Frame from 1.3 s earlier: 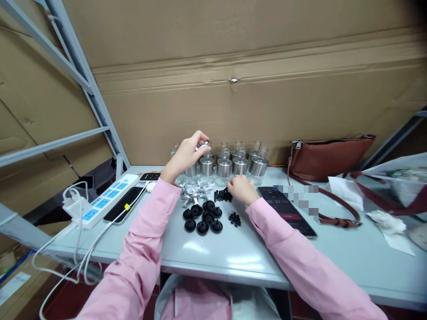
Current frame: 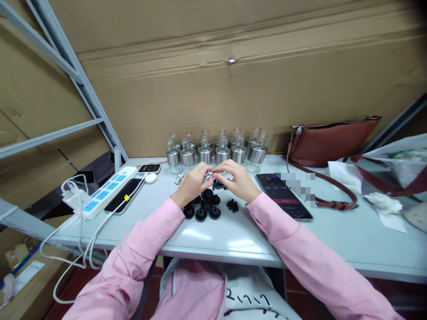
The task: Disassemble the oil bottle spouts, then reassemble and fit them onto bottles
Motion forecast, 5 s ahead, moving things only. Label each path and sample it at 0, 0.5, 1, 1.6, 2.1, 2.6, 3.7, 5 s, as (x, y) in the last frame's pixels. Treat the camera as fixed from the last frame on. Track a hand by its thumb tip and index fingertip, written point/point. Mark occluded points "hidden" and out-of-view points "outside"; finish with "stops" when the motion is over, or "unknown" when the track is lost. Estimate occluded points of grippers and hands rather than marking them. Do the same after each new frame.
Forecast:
small black rubber ring: hidden hidden hidden hidden (233, 185) (234, 196) hidden hidden
left hand: (213, 176)/(214, 173) (217, 180)/(218, 179) (218, 181)/(220, 178) (218, 181)/(217, 181) (218, 181)/(215, 177) (216, 179)/(214, 177) (214, 179)/(217, 174) (209, 182)/(203, 185)
right hand: (215, 174)/(213, 175) (216, 178)/(217, 180) (217, 177)/(220, 181) (215, 180)/(219, 181) (229, 182)/(235, 190) (233, 197)/(236, 199) (218, 169)/(218, 177) (208, 189)/(211, 192)

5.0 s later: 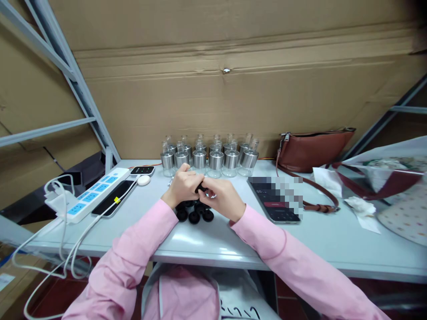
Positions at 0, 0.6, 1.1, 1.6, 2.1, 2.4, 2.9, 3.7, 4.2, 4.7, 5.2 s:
round black spout stopper: (201, 188) (204, 182) (196, 184) (193, 177) (197, 183) (202, 176) (204, 176) hidden hidden hidden hidden
left hand: (203, 184)/(196, 186) (200, 178)/(200, 182) (198, 181)/(193, 183) (197, 174)/(192, 177) (185, 166)/(182, 167) (186, 171)/(184, 164) (195, 185)/(197, 176) (194, 185)/(197, 182) (195, 185)/(196, 183) (196, 183)/(197, 173) (158, 149)/(151, 140)
right hand: (202, 191)/(204, 194) (199, 186)/(206, 184) (198, 188)/(201, 194) (197, 185)/(198, 179) (201, 187)/(199, 188) (207, 180)/(201, 173) (209, 180)/(201, 174) (198, 196)/(190, 192) (202, 199)/(189, 196) (198, 198)/(190, 185) (223, 162)/(238, 140)

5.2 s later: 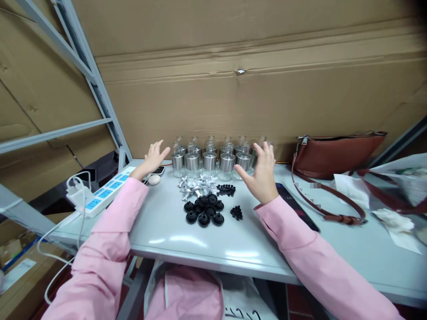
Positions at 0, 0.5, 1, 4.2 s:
white earbud case: (154, 180) (158, 180) (183, 204) hidden
left hand: (169, 150)/(162, 142) (159, 183)/(160, 176) (189, 208)/(184, 191) (214, 150)/(215, 139)
right hand: (235, 166)/(252, 144) (237, 166)/(248, 147) (200, 205)/(198, 198) unknown

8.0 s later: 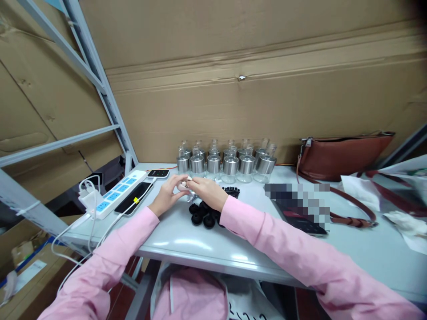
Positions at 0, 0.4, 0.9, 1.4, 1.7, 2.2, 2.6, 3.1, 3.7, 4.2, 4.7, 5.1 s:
white earbud case: (183, 185) (172, 183) (169, 182) stops
left hand: (189, 191)/(188, 177) (175, 186)/(173, 180) (169, 183)/(170, 181) (174, 179)/(172, 169) (194, 158)/(191, 141) (217, 153)/(217, 140) (220, 148)/(218, 140) (223, 146)/(216, 138) (223, 143)/(215, 132) (208, 143)/(203, 139) (208, 145)/(201, 139) (204, 143)/(201, 138)
right hand: (192, 190)/(188, 188) (211, 179)/(207, 177) (244, 165)/(245, 162) (261, 159)/(268, 153) (253, 139)/(262, 131) (241, 137)/(248, 139) (236, 139)/(240, 137) (232, 143)/(239, 137) (232, 143)/(239, 138) (205, 144)/(210, 139) (205, 149)/(210, 141) (208, 149)/(208, 138)

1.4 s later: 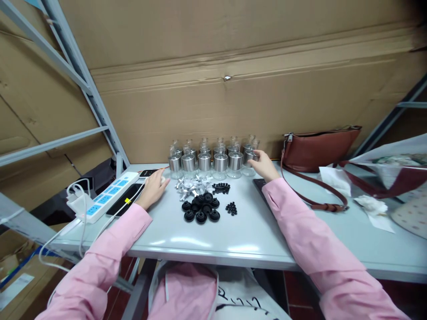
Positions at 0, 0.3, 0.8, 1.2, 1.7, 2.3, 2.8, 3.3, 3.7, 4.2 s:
left hand: (166, 178)/(164, 170) (185, 157)/(182, 141) (207, 152)/(207, 139) (210, 147)/(207, 139) (213, 145)/(205, 137) (212, 141)/(204, 131) (198, 142)/(194, 138) (198, 144)/(192, 138) (193, 142)/(191, 138) (190, 183)/(189, 179)
right hand: (248, 155)/(255, 149) (240, 136)/(248, 129) (229, 135)/(236, 136) (225, 137)/(228, 135) (221, 141)/(228, 135) (221, 141)/(228, 136) (195, 144)/(200, 138) (196, 148)/(200, 140) (198, 147)/(198, 137) (233, 174)/(227, 181)

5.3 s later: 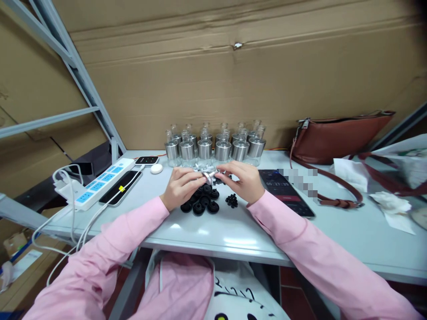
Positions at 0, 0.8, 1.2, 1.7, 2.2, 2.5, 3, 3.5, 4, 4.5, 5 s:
silver metal pour spout: (207, 176) (208, 182) stops
small black rubber ring: hidden hidden hidden hidden hidden hidden (226, 188) (218, 174) (216, 174) (214, 172) (257, 228)
left hand: (199, 184)/(206, 181) (210, 199)/(201, 181) (213, 200)/(203, 184) (211, 198)/(203, 185) stops
right hand: (216, 175)/(215, 171) (214, 177)/(211, 175) (213, 178)/(210, 176) (214, 176)/(210, 169) (237, 190)/(232, 190) (235, 194)/(231, 195) (227, 186)/(224, 189) (218, 172)/(218, 174) (217, 175)/(218, 172) stops

